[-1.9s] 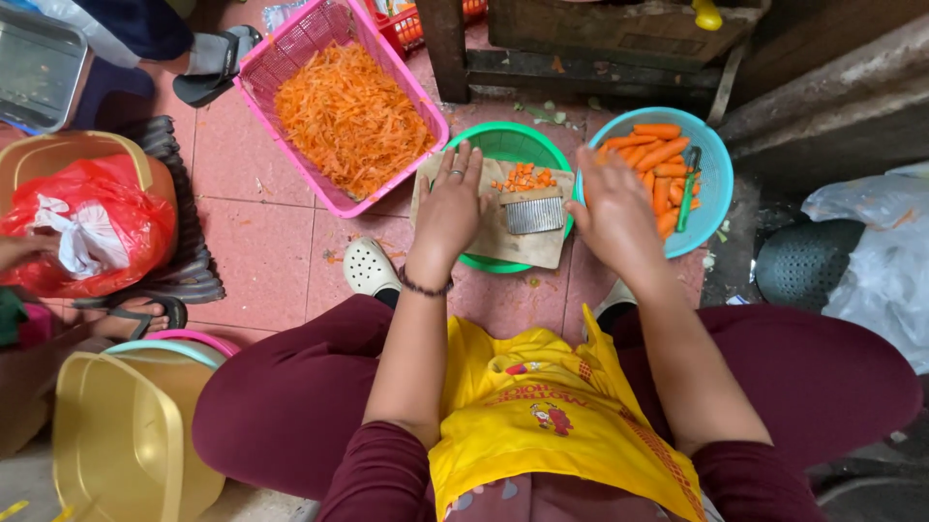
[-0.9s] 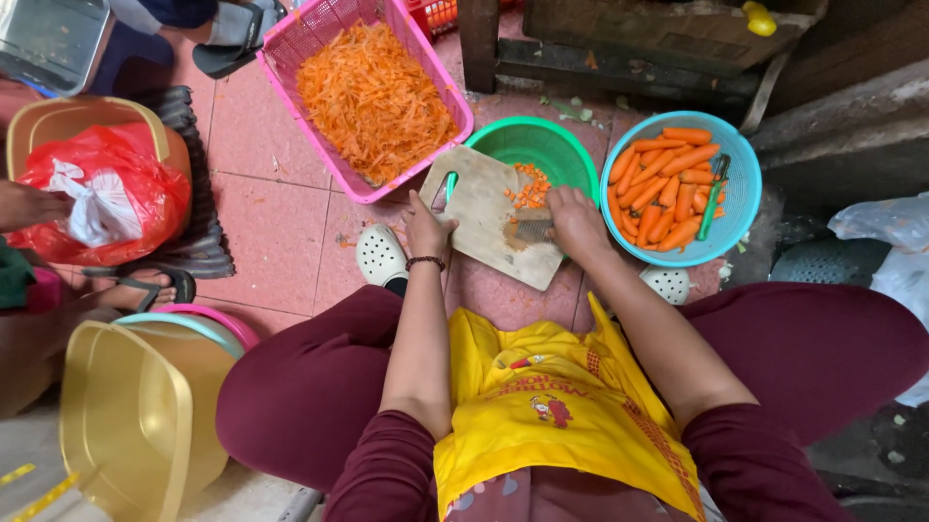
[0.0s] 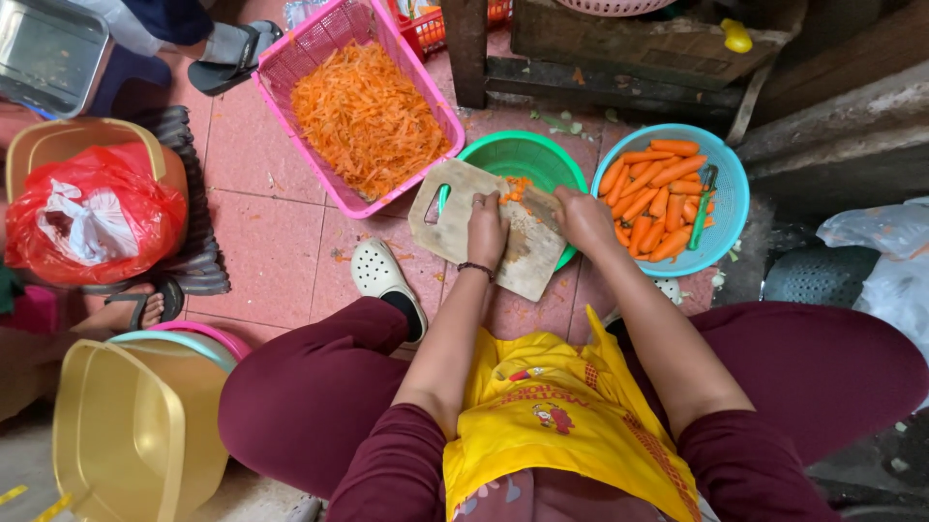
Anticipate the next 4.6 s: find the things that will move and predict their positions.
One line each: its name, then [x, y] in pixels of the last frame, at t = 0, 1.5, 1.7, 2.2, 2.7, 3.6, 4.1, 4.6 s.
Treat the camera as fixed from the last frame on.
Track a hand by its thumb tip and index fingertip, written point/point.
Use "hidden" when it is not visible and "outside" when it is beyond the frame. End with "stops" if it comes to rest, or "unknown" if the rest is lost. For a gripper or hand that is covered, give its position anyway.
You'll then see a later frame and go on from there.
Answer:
crinkle cutter with wooden handle: [543, 207] [616, 210] [621, 205] [558, 204] [537, 214] [528, 217] [543, 215] [504, 218]
left hand: [506, 223]/[498, 194] [557, 211]/[557, 187] [516, 201]/[516, 180] [507, 227]/[506, 216] [519, 246]/[522, 228] [523, 240]/[523, 225] [504, 237]/[500, 223] [509, 237]/[504, 226]
right hand: [559, 212]/[559, 203] [616, 209]/[622, 204] [622, 202]/[630, 193] [556, 207]/[559, 194] [544, 227]/[550, 216] [537, 230]/[537, 210] [544, 224]/[550, 208] [515, 223]/[511, 215]

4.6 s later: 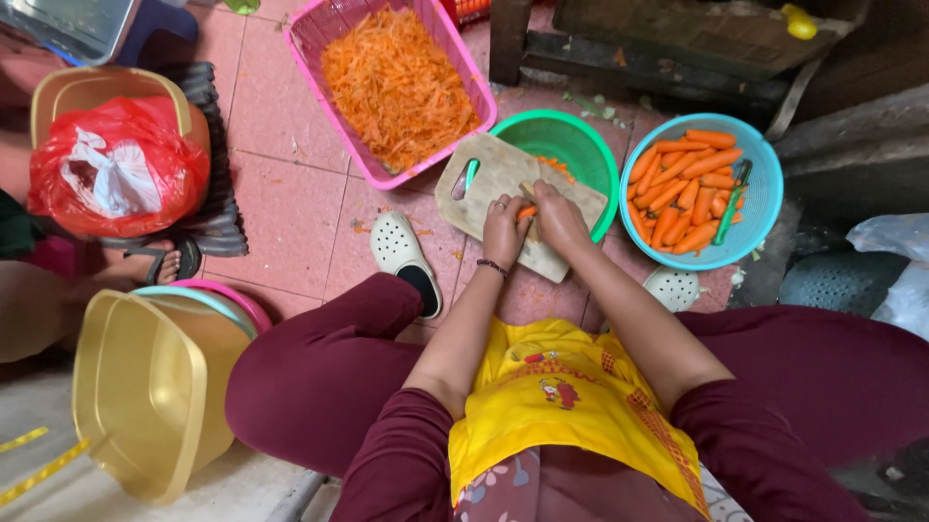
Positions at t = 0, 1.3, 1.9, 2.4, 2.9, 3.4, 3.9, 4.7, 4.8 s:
crinkle cutter with wooden handle: [531, 200] [536, 203] [543, 202] [537, 203] [535, 207] [550, 202] [543, 205] [533, 208] [534, 208]
right hand: [541, 205]/[537, 197] [547, 214]/[548, 205] [549, 214]/[554, 202] [543, 219]/[548, 209] [542, 220]/[544, 207] [555, 215]/[563, 200] [548, 219]/[552, 214] [543, 220]/[542, 209] [545, 219]/[543, 210]

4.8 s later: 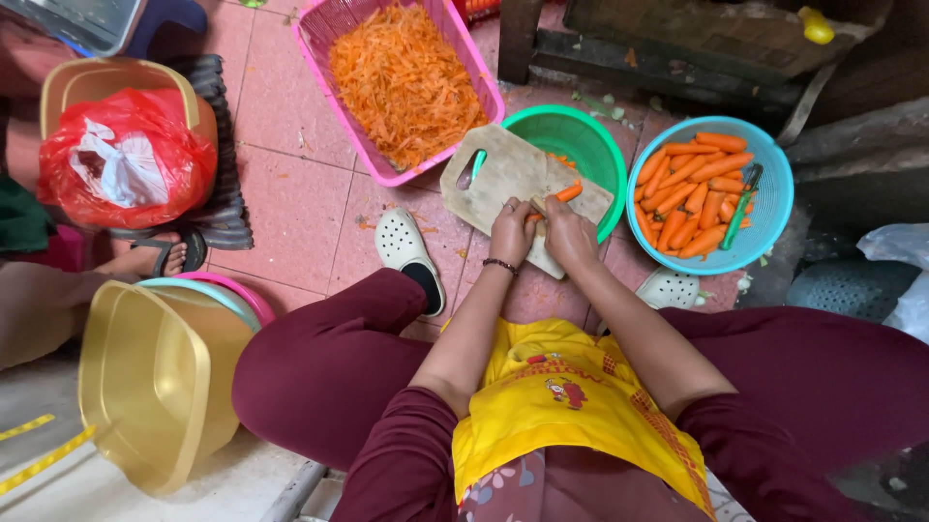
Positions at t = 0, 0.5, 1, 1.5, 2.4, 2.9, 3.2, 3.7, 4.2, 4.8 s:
crinkle cutter with wooden handle: [540, 209] [537, 211] [558, 191] [585, 188] [538, 198] [534, 203] [535, 202] [532, 205] [551, 193] [553, 208]
peeled carrot: [534, 218] [532, 220] [541, 210] [560, 196] [530, 209] [527, 210] [530, 210] [526, 212] [534, 211] [537, 218]
left hand: [538, 220]/[533, 218] [533, 222]/[530, 222] [535, 218]/[533, 215] [554, 212]/[548, 195] [532, 216]/[526, 203] [535, 217]/[527, 206] [529, 213]/[524, 205] [521, 211]/[523, 210] [521, 210]/[526, 202] [533, 218]/[538, 203]
right hand: [551, 220]/[549, 212] [548, 223]/[547, 217] [558, 213]/[562, 214] [585, 202]/[596, 193] [545, 215]/[546, 200] [545, 218]/[545, 202] [546, 213]/[545, 201] [543, 217]/[542, 202] [557, 211]/[561, 203] [564, 222]/[560, 211]

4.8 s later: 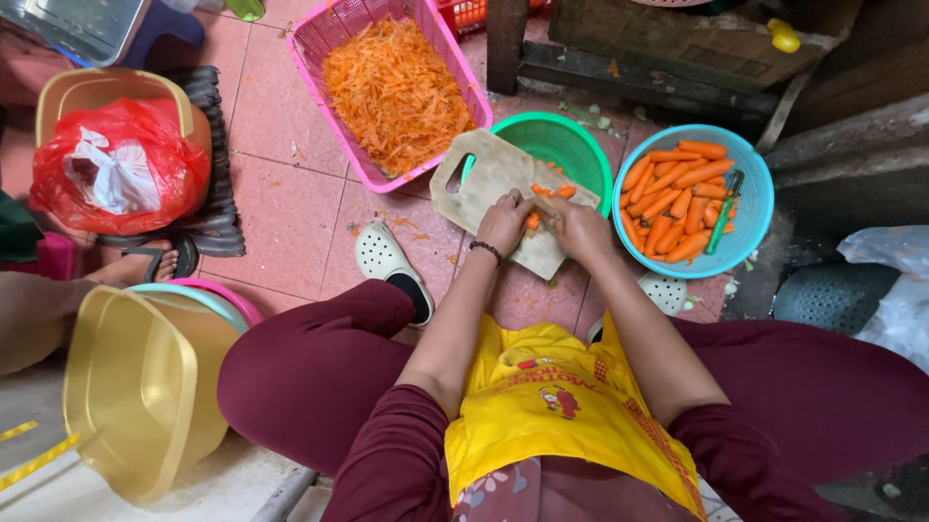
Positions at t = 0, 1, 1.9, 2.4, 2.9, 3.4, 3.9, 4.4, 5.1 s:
crinkle cutter with wooden handle: [547, 210] [542, 209] [533, 216] [532, 215] [532, 213] [605, 194] [542, 214] [562, 187] [569, 186]
peeled carrot: [531, 220] [535, 222] [528, 228] [527, 224] [551, 209] [576, 193] [486, 180] [485, 190] [535, 219]
left hand: [527, 220]/[533, 206] [537, 228]/[532, 217] [537, 229]/[530, 227] [536, 229]/[528, 226] [535, 225]/[528, 223] [573, 197]/[571, 188] [480, 190]/[482, 178] [479, 197]/[480, 185] [535, 216]/[543, 213]
right hand: [557, 224]/[554, 213] [551, 224]/[551, 216] [545, 229]/[543, 218] [545, 230]/[541, 216] [543, 229]/[541, 219] [606, 199]/[616, 190] [544, 229]/[539, 214] [568, 192]/[565, 180] [582, 191]/[580, 184]

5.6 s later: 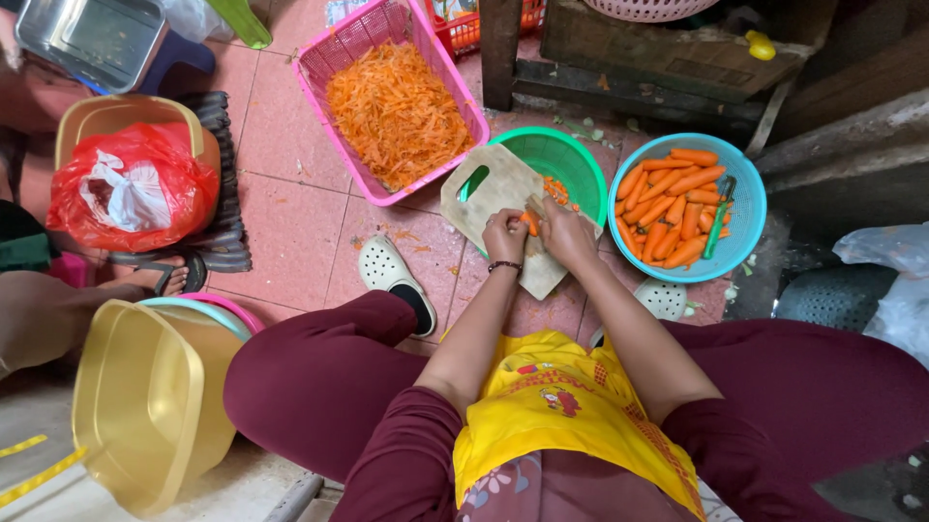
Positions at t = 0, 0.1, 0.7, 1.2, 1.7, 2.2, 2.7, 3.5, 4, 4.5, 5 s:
crinkle cutter with wooden handle: [536, 210] [533, 216] [525, 215] [539, 216] [527, 221] [546, 217] [547, 219] [534, 217] [533, 212] [559, 218] [543, 233]
left hand: [528, 226]/[521, 217] [526, 227]/[521, 219] [525, 226]/[521, 222] [526, 228]/[523, 223] [527, 226]/[522, 222] [526, 218]/[530, 215] [533, 232]/[525, 226] [525, 224]/[522, 225] [525, 222]/[522, 222] [540, 207]/[540, 207] [516, 218]/[521, 219]
right hand: [544, 225]/[546, 212] [541, 226]/[542, 216] [539, 227]/[535, 217] [542, 230]/[548, 221] [539, 230]/[536, 219] [554, 228]/[556, 219] [557, 226]/[559, 218] [546, 230]/[547, 224] [541, 229]/[544, 215] [562, 224]/[567, 206] [545, 234]/[554, 215]

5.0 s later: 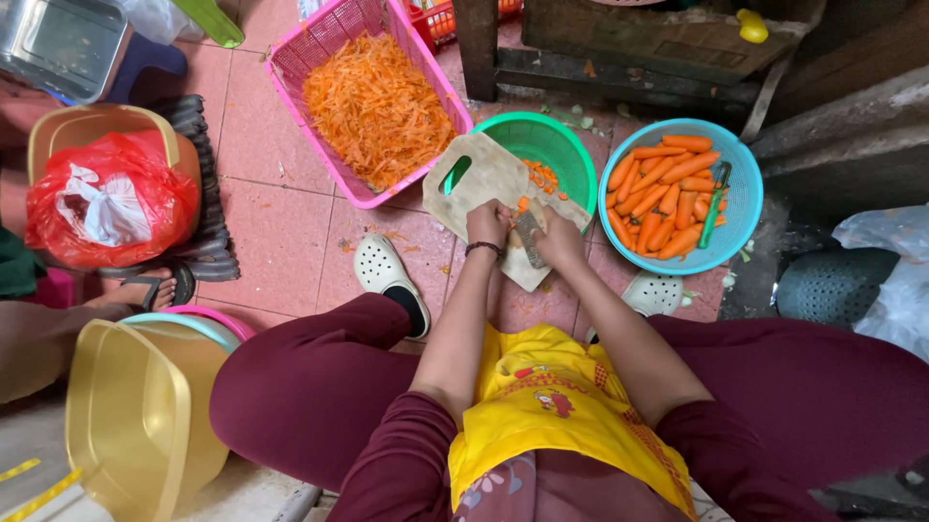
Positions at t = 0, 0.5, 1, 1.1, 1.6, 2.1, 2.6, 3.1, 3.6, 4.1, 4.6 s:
crinkle cutter with wooden handle: [531, 232] [544, 219] [531, 222] [542, 207] [530, 207] [531, 204] [538, 204] [529, 212] [521, 212] [518, 216] [538, 211]
peeled carrot: [521, 206] [524, 209] [506, 188] [516, 199] [524, 227] stops
left hand: [504, 217]/[508, 218] [519, 204]/[524, 196] [505, 193]/[505, 186] [513, 204]/[514, 199] [519, 221]/[515, 216] [517, 227]/[515, 217] [510, 226]/[509, 220] [508, 226]/[508, 217] [520, 229]/[512, 221] stops
right hand: [534, 234]/[542, 213] [549, 229]/[549, 214] [536, 221]/[540, 214] [546, 214]/[552, 204] [535, 223]/[540, 213] [534, 220]/[540, 203] [543, 218]/[546, 200] [534, 227]/[536, 212] [530, 224]/[528, 212] [531, 226]/[526, 215] [544, 227]/[546, 211]

